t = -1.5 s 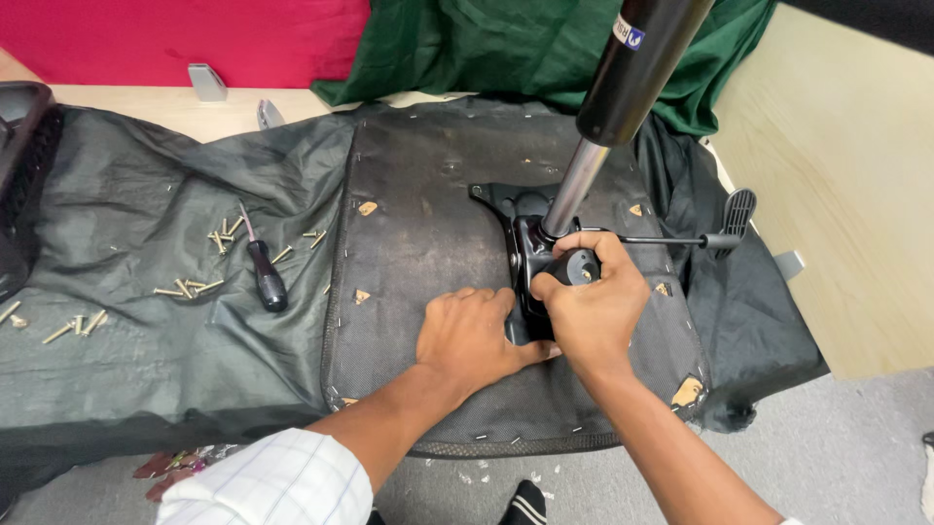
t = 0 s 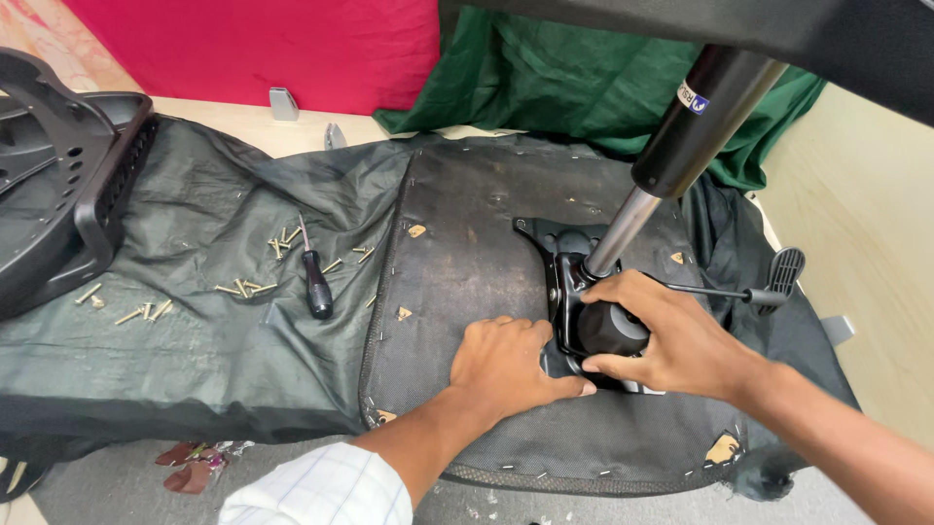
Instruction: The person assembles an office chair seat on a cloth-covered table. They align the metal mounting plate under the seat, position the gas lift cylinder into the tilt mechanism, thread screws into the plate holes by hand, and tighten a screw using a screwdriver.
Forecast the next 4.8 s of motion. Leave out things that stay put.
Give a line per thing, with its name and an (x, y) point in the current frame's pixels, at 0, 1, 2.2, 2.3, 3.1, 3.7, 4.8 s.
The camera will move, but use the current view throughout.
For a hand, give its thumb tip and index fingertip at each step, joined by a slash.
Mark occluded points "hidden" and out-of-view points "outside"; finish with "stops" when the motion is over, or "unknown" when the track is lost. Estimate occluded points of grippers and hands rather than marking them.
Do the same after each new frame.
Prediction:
right hand: (594, 364)/(588, 297) (588, 291)/(592, 290) (596, 286)/(597, 284) (588, 295)/(594, 288) (588, 293)/(591, 291) (582, 339)/(579, 313) (579, 324)/(585, 301)

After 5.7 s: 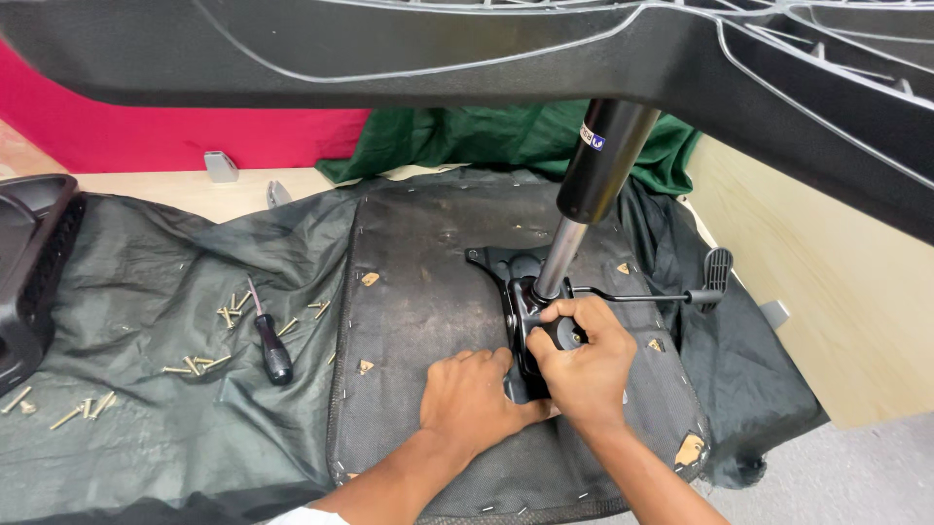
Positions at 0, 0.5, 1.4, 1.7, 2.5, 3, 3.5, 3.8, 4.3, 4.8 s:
black tilt mechanism plate with gas lift and star base: (543, 302) (546, 302) (545, 302) (552, 303) (563, 297) (562, 290) (580, 320) (528, 310) (556, 308) (557, 306)
left hand: (557, 412)/(501, 377) (558, 415)/(502, 376) (561, 412)/(508, 373) (563, 414)/(509, 375) (506, 419)/(485, 362) (489, 447)/(477, 387) (480, 425)/(473, 366) (490, 429)/(481, 366) (508, 449)/(485, 376) (538, 440)/(494, 377)
right hand: (542, 331)/(552, 317) (547, 375)/(530, 318) (536, 362)/(544, 328) (553, 371)/(545, 333) (548, 334)/(562, 314) (558, 318)/(569, 301) (574, 353)/(587, 333) (517, 348)/(528, 327) (541, 351)/(554, 328) (536, 366)/(552, 326)

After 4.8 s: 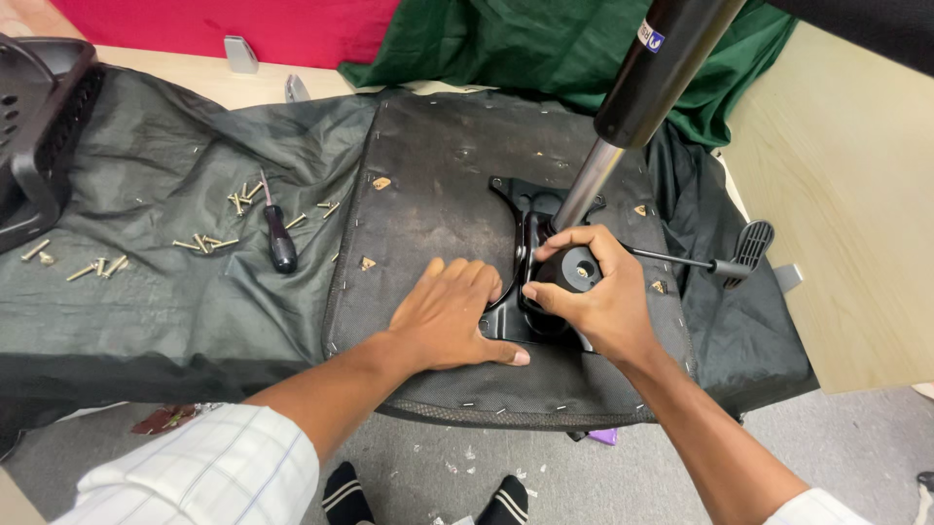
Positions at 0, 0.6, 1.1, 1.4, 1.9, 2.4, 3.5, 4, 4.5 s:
black tilt mechanism plate with gas lift and star base: (559, 236) (559, 235) (560, 235) (557, 233) (552, 231) (552, 224) (548, 204) stops
left hand: (521, 366)/(484, 304) (531, 346)/(488, 301) (532, 344)/(490, 296) (532, 345)/(487, 298) (533, 340)/(488, 298) (519, 330)/(489, 296) (445, 256)/(351, 253) (453, 280)/(387, 242) (482, 287)/(480, 286)
right hand: (530, 291)/(552, 253) (546, 257)/(562, 247) (538, 290)/(546, 258) (536, 280)/(568, 248) (533, 295)/(553, 247) (537, 286)/(553, 240) (651, 278)/(682, 278) (645, 297)/(669, 276) (613, 291)/(616, 280)

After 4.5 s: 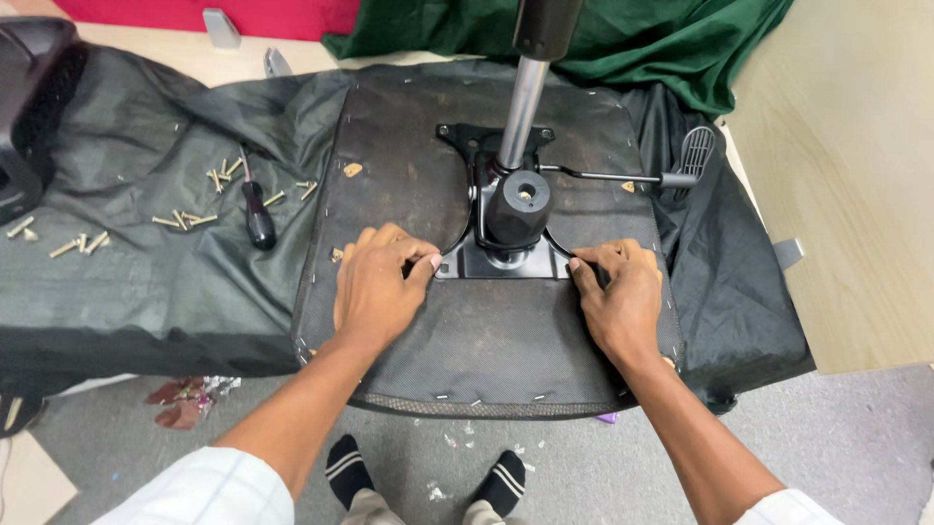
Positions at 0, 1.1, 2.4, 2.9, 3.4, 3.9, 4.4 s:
right hand: (574, 263)/(577, 252) (565, 272)/(563, 260) stops

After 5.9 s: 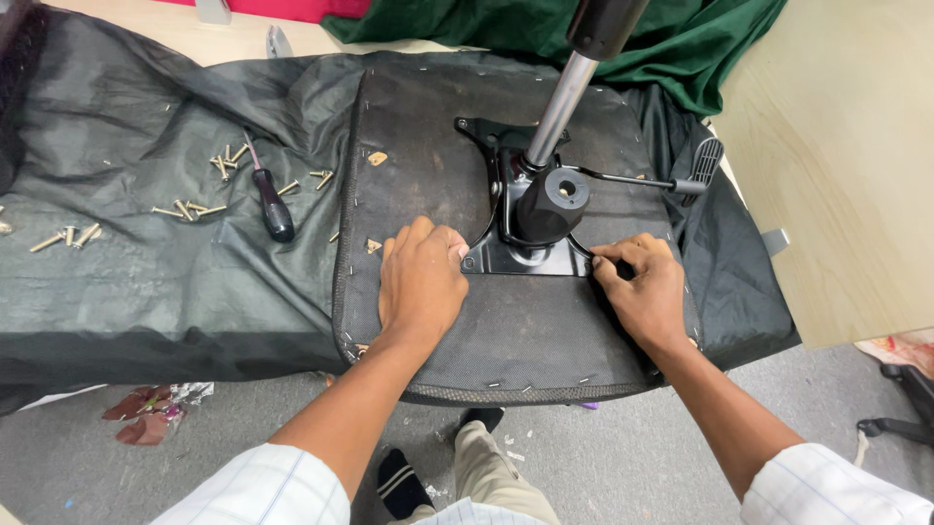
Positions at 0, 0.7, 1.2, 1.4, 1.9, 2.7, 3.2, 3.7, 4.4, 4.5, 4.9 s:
brass-colored screw: (289, 187) (289, 187) (289, 187) (289, 187) (289, 187) hidden hidden hidden (474, 248) (473, 248) (474, 239)
left hand: (461, 251)/(459, 250) (461, 246)/(459, 249) (465, 246)/(461, 249) (463, 247)/(461, 249) (388, 229)/(375, 219) (314, 201)/(303, 188) (290, 189)/(292, 183) (382, 183)/(381, 172) (475, 254)/(483, 242) (474, 254)/(481, 243) (469, 254)/(472, 228)
right hand: (598, 262)/(596, 251) (595, 259)/(593, 247) (597, 262)/(597, 249) (597, 260)/(595, 246) (600, 259)/(599, 247) (386, 279)/(383, 248) (396, 266)/(400, 253) (465, 247)/(460, 233) (487, 267)/(491, 237) (482, 266)/(488, 235) (476, 256)/(484, 229)

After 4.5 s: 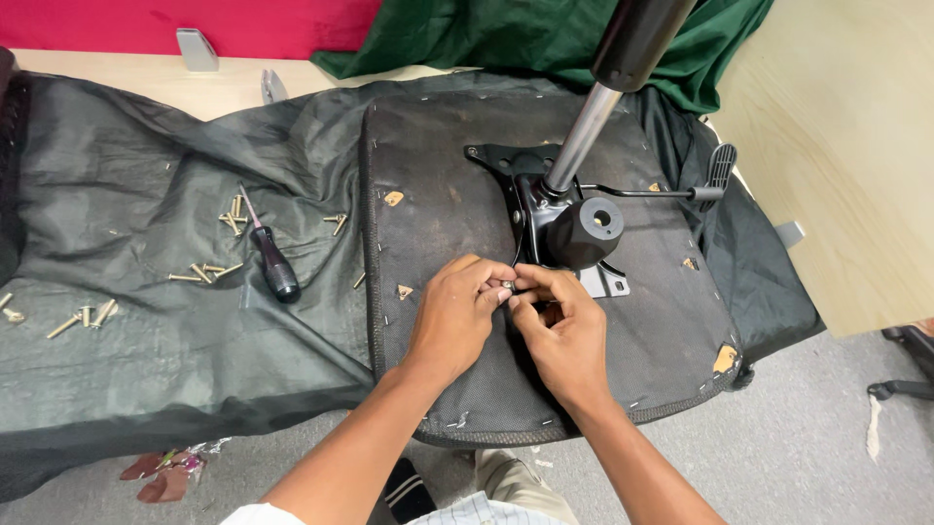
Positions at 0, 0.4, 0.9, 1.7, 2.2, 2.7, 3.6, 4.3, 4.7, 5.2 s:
left hand: (504, 288)/(510, 276) (499, 288)/(500, 262) (498, 296)/(489, 245) (498, 297)/(491, 242) (503, 292)/(489, 244) (498, 293)/(486, 242) (489, 293)/(479, 237) (486, 305)/(487, 239) (497, 306)/(492, 244) (498, 309)/(494, 250)
right hand: (514, 300)/(517, 268) (507, 290)/(512, 262) (513, 291)/(509, 274) (505, 291)/(515, 286) (507, 290)/(510, 276) (507, 288)/(507, 273) (506, 291)/(507, 276) (500, 284)/(508, 277) (500, 289)/(510, 259) (498, 280)/(514, 281)

